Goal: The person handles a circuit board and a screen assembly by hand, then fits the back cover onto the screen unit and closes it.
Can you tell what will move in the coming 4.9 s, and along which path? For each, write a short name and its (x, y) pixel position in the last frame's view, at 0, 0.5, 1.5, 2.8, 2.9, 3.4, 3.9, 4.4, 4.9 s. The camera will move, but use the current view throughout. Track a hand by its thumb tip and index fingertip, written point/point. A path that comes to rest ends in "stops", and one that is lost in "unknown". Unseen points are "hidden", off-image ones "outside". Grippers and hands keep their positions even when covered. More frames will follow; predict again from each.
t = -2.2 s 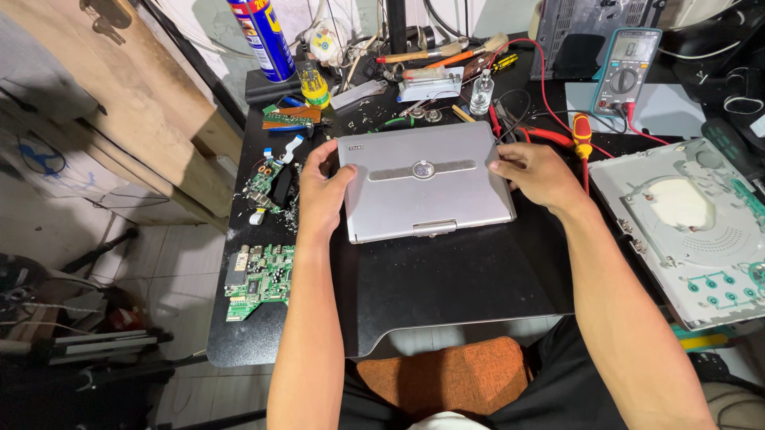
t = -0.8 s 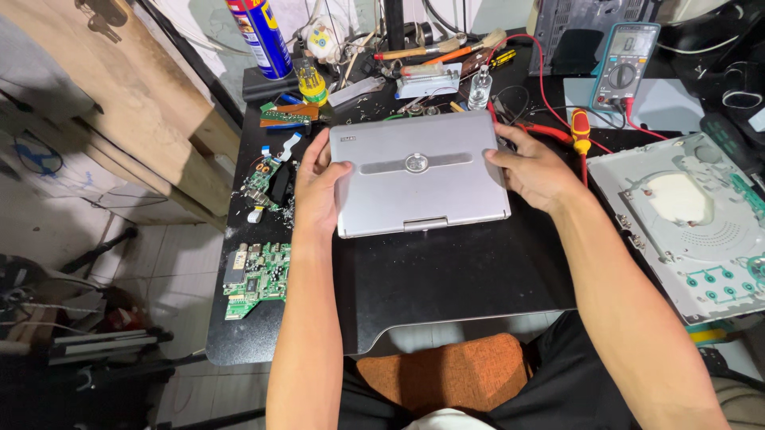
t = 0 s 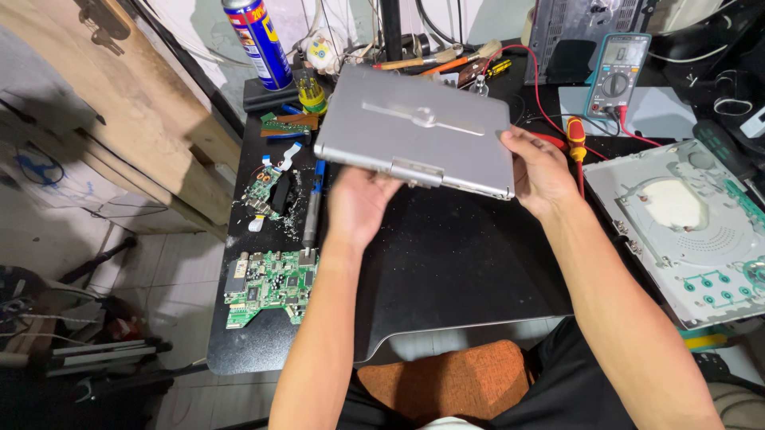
silver screen assembly with back cover: (418, 129) (413, 107) (455, 131) (461, 116) (462, 116) (473, 124) (479, 125) (420, 75) (419, 72)
left hand: (363, 159)/(382, 145) (438, 180)/(422, 149) (443, 183)/(455, 158) (450, 185)/(443, 143) (442, 180)/(445, 148) (427, 182)/(438, 163) (421, 185)/(433, 163) (403, 163)/(407, 140) (400, 161)/(406, 140)
right hand: (504, 135)/(496, 127) (484, 148)/(489, 114) (502, 133)/(491, 144) (498, 138)/(507, 128) (497, 140)/(506, 127) (535, 121)/(516, 131) (541, 120)/(533, 142) (466, 154)/(459, 158) (459, 146)/(451, 152)

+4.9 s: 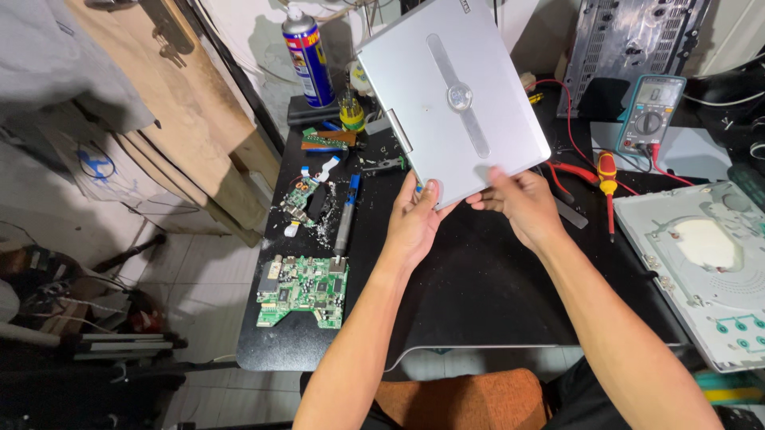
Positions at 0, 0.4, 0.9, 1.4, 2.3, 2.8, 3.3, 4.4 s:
silver screen assembly with back cover: (455, 100) (446, 102) (444, 104) (507, 150) (498, 153) (456, 210) (453, 211) (440, 144)
left hand: (431, 181)/(437, 162) (417, 177)/(425, 156) (404, 179)/(415, 160) (409, 189)/(427, 188) (397, 170)/(404, 165) (373, 170)/(384, 169) (383, 172)/(389, 168) (338, 167)/(342, 164)
right hand: (488, 171)/(480, 176) (527, 155)/(514, 165) (545, 145)/(510, 149) (574, 116)/(588, 61) (575, 111)/(587, 110) (509, 150)/(503, 151) (506, 151)/(500, 154) (523, 145)/(522, 129)

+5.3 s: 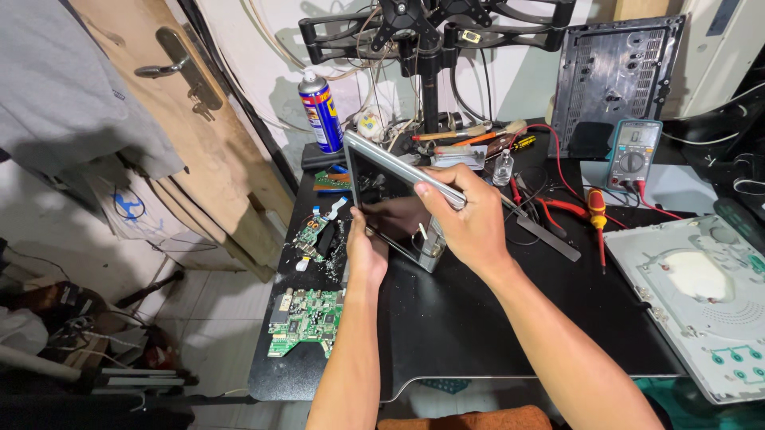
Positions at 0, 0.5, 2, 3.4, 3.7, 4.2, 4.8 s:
silver screen assembly with back cover: (398, 197) (419, 191) (400, 188) (450, 243) (424, 255) (469, 272) (477, 268)
left hand: (353, 209)/(369, 201) (353, 206)/(363, 202) (355, 212)/(382, 203) (376, 214)/(381, 203) (357, 214)/(371, 213) (393, 241)/(395, 244) (406, 235)/(409, 241)
right hand: (422, 185)/(426, 175) (445, 157)/(452, 132) (448, 167)/(457, 163) (502, 203)/(511, 196) (472, 229)/(489, 235) (508, 233)/(514, 233) (524, 231)/(527, 220)

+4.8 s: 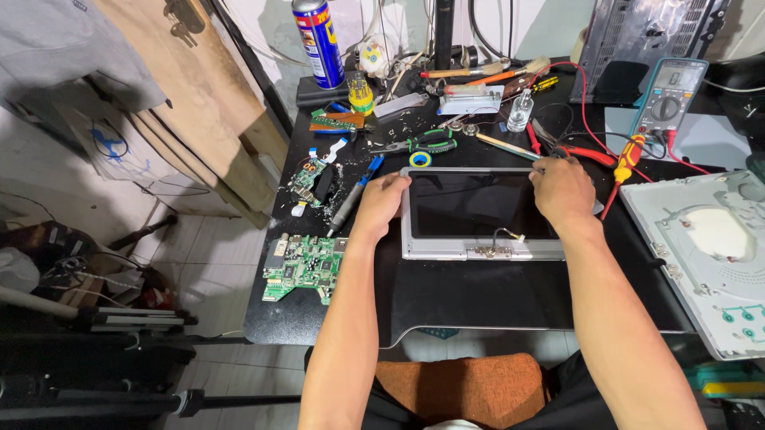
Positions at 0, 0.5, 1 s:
left hand: (407, 179)/(410, 186) (406, 184)/(398, 180) (406, 174)/(396, 176)
right hand: (533, 176)/(536, 164) (528, 178)/(533, 169) (602, 158)/(622, 138)

